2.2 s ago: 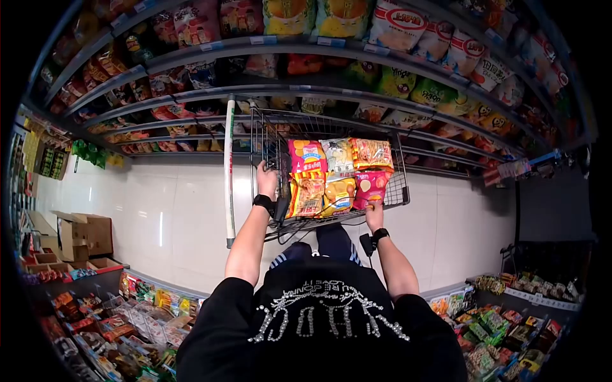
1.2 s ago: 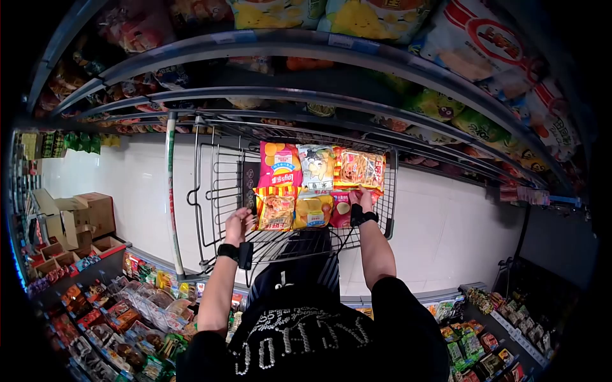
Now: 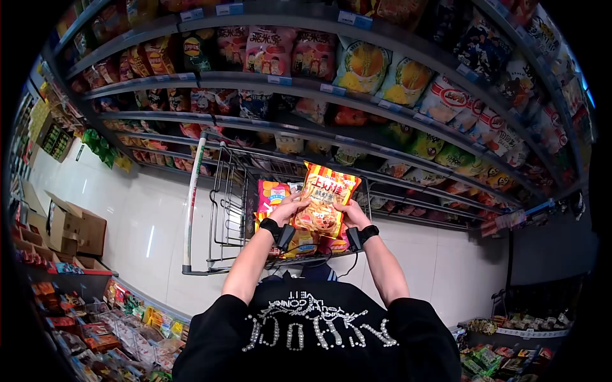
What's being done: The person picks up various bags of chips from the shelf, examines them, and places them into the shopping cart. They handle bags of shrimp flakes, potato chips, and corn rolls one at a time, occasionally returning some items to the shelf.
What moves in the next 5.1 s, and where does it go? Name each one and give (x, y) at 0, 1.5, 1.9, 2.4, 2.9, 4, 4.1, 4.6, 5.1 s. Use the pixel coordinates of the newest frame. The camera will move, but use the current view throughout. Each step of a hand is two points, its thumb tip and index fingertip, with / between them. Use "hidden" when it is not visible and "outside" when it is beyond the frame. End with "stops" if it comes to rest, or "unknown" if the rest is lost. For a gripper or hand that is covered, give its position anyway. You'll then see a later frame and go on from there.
orange striped shrimp snack bag: (325, 200) (324, 211) (325, 213) (320, 213) (323, 206) outside outside outside (407, 5)
left hand: (309, 197)/(307, 192) (295, 193)/(309, 194) (295, 196)/(308, 196) (291, 198)/(302, 197) (295, 199)/(302, 197) (403, 11)/outside (394, 4)/outside (376, 13)/outside (273, 154)/(263, 140)
right hand: (334, 201)/(332, 194) (354, 198)/(341, 191) (355, 200)/(342, 193) (348, 200)/(337, 197) (354, 193)/(342, 190) (426, 21)/outside (427, 19)/outside (419, 26)/(421, 3) (360, 146)/(361, 129)

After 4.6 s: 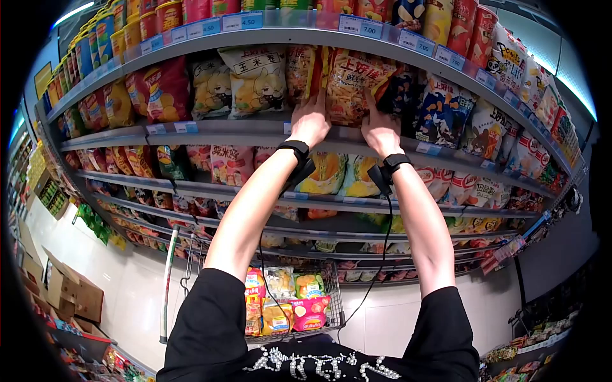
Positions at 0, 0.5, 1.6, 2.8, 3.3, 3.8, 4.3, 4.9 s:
orange striped shrimp snack bag: (253, 316) (253, 316) (242, 312) (274, 285) (271, 306) (294, 318) (298, 322) (298, 325)
left hand: (322, 115)/(318, 86) (248, 261)/(238, 248) (235, 327)/(236, 323) (249, 305)/(250, 304) (262, 313)/(259, 307) (277, 330)/(276, 319) (272, 324)/(278, 320) (273, 323)/(279, 319)
right hand: (369, 116)/(369, 88) (328, 248)/(326, 233) (262, 302)/(260, 297) (280, 292)/(281, 289) (299, 319)/(299, 313) (305, 316)/(306, 309) (302, 326)/(310, 314) (305, 326)/(302, 320)

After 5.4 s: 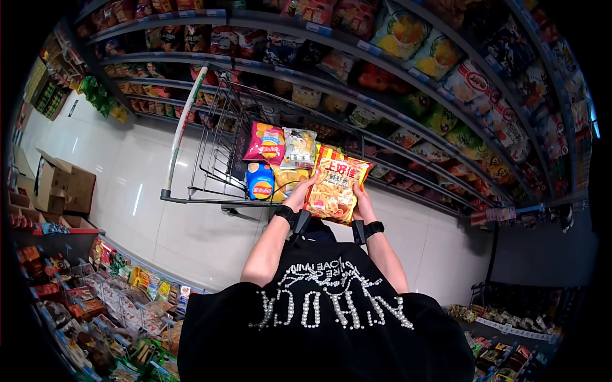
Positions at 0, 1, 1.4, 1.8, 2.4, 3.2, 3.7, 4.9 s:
orange striped shrimp snack bag: (336, 185) (334, 183) (334, 182) (334, 182) (339, 154) (430, 8) outside outside
left hand: (316, 173)/(324, 177) (309, 176)/(317, 177) (307, 175)/(315, 176) (308, 175)/(314, 176) (315, 146)/(325, 146) (427, 23)/outside outside (282, 149)/(278, 141)
right hand: (355, 181)/(348, 177) (360, 183)/(351, 178) (359, 182)/(350, 178) (359, 183)/(350, 178) (369, 154)/(359, 150) (434, 30)/(463, 12) (475, 11)/outside (348, 162)/(348, 152)

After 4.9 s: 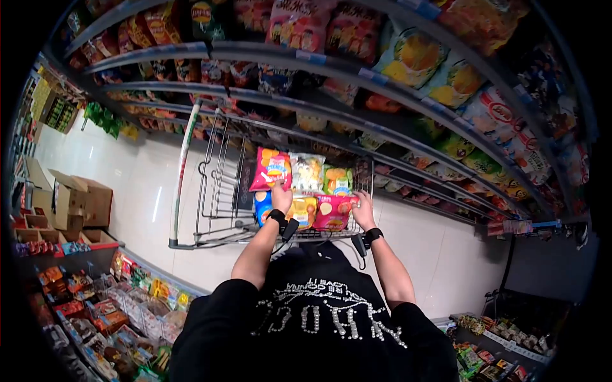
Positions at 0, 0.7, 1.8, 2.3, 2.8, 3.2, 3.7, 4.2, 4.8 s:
pink Lay's tomato chip bag: (334, 212) (333, 211) (342, 203) (314, 177) (279, 157) (281, 176) (263, 179) (251, 182) (197, 136)
wire shopping cart: (285, 186) (285, 186) (285, 183) (253, 168) stops
left hand: (287, 188)/(283, 178) (294, 210)/(293, 209) (231, 177)/(234, 175) (275, 185)/(284, 190) (262, 169)/(260, 157) (261, 186)/(261, 159) (231, 176)/(243, 169) (227, 177)/(234, 173) (181, 123)/(196, 123)
right hand: (354, 201)/(355, 190) (339, 206)/(337, 199) (358, 198)/(360, 199) (332, 193)/(330, 192) (335, 188)/(327, 182) (301, 186)/(304, 171) (281, 183)/(288, 169) (269, 186)/(276, 172) (208, 152)/(242, 97)

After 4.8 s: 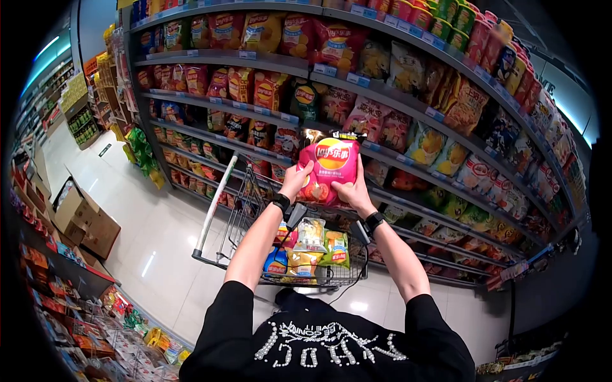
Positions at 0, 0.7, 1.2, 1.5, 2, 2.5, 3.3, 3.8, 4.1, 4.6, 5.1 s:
pink Lay's tomato chip bag: (329, 168) (290, 39) (288, 31) (288, 33) (289, 35) (287, 42) stops
white corn roll bag: (310, 235) (310, 235) (310, 235) (310, 235) (310, 235) (310, 235) (310, 235) (310, 235) (310, 235) (262, 233) (261, 226)
left hand: (312, 159)/(315, 165) (285, 47)/(272, 21) (282, 40)/(273, 18) (282, 43)/(270, 20) (261, 49)/(265, 40) (267, 68)/(265, 56) (222, 204)/(224, 202) (222, 217)/(225, 217) (230, 229)/(231, 230) (241, 229)/(242, 230) (231, 222)/(230, 222)
right hand: (335, 180)/(360, 152) (293, 47)/(311, 23) (297, 47)/(301, 21) (297, 51)/(301, 27) (296, 68)/(295, 47) (309, 152)/(314, 143) (279, 253)/(281, 250) (280, 239)/(279, 234) (280, 240)/(281, 239) (267, 225)/(269, 230) (265, 214)/(269, 213)

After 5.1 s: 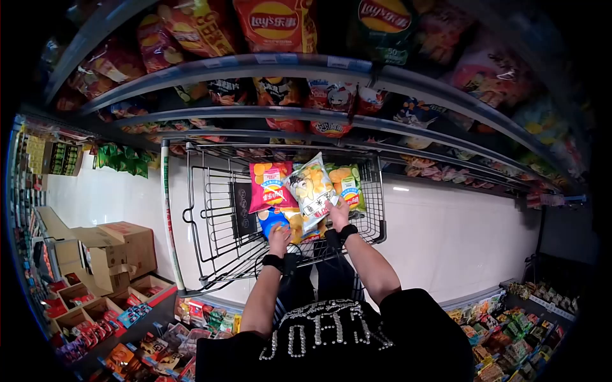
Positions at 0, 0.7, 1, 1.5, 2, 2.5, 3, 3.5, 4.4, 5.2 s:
white corn roll bag: (313, 191) (339, 223) (363, 223) (419, 184) (446, 182) (446, 190) (440, 182) (439, 178) (467, 153) hidden
left hand: (284, 224)/(280, 220) (324, 247)/(326, 236) (352, 251)/(352, 239) (419, 219)/(415, 209) (429, 218)/(423, 204) (467, 218)/(458, 200) (452, 208)/(450, 197) (450, 198)/(449, 192) (501, 210)/(490, 168) unknown
right hand: (325, 199)/(328, 193) (380, 240)/(385, 228) (410, 240)/(404, 238) (487, 206)/(481, 200) (489, 201)/(483, 191) (485, 218)/(479, 198) (474, 212)/(468, 201) (475, 206)/(470, 199) (504, 186)/(497, 184) unknown

